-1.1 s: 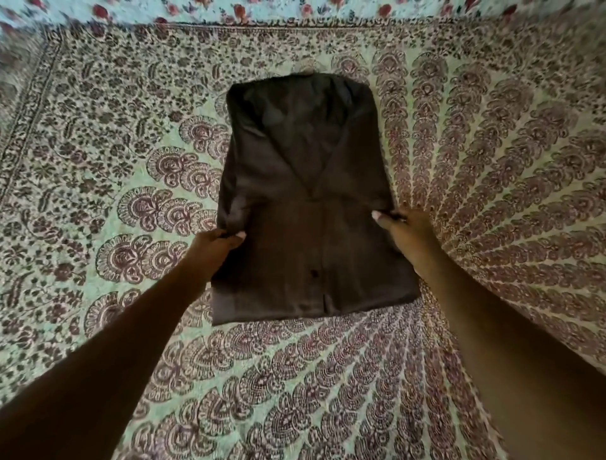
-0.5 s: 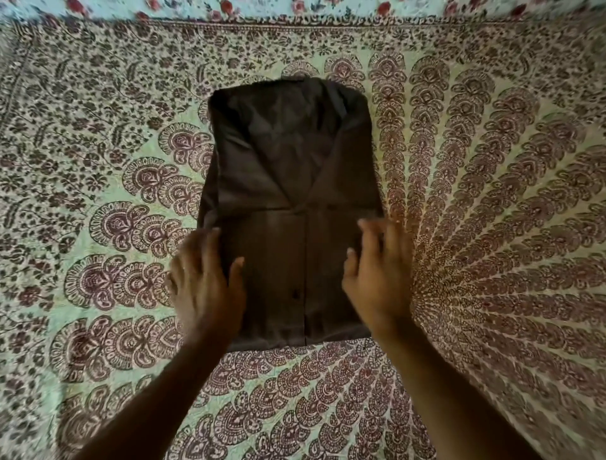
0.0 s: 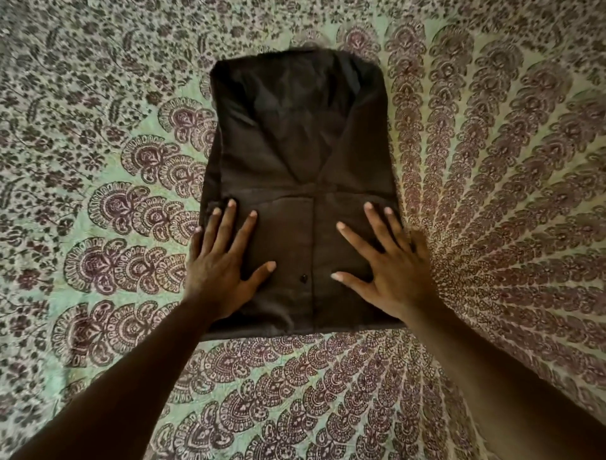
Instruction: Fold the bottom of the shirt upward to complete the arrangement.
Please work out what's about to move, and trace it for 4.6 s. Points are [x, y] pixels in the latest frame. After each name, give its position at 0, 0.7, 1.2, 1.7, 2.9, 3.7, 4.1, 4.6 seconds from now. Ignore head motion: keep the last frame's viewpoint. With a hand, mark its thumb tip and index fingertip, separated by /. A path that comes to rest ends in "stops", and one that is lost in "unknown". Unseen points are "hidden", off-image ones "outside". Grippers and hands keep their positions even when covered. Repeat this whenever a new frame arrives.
dark brown button-up shirt: [303, 197] [302, 186] [298, 102] [294, 104] [311, 59] [244, 173] [69, 387] outside
left hand: [272, 263]/[251, 213] [221, 296]/[229, 280] [201, 64]/[216, 53] [279, 87]/[265, 53] [284, 94]/[312, 94] [122, 233]/[154, 216] outside outside
right hand: [337, 275]/[345, 225] [399, 285]/[392, 264] [387, 41]/[384, 27] [308, 75]/[315, 53] [279, 69]/[284, 81] [253, 126]/[208, 61] [97, 336]/[73, 330] outside

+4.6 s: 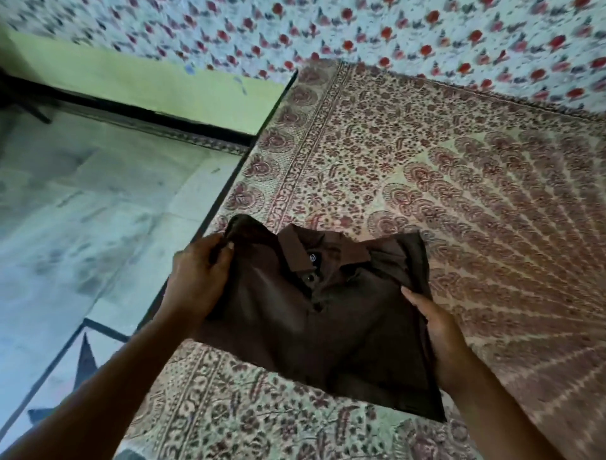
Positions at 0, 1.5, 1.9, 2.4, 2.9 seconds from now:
dark brown button-up shirt: [317, 315] [282, 344] [290, 337] [285, 337] [285, 337]
left hand: [229, 241]/[227, 257] [230, 274]/[221, 272] [240, 266]/[236, 255] [256, 390]/[258, 304] [254, 407]/[255, 318]
right hand: [400, 290]/[378, 291] [349, 306]/[361, 302] [373, 300]/[381, 299] [278, 404]/[312, 335] [288, 400]/[302, 351]

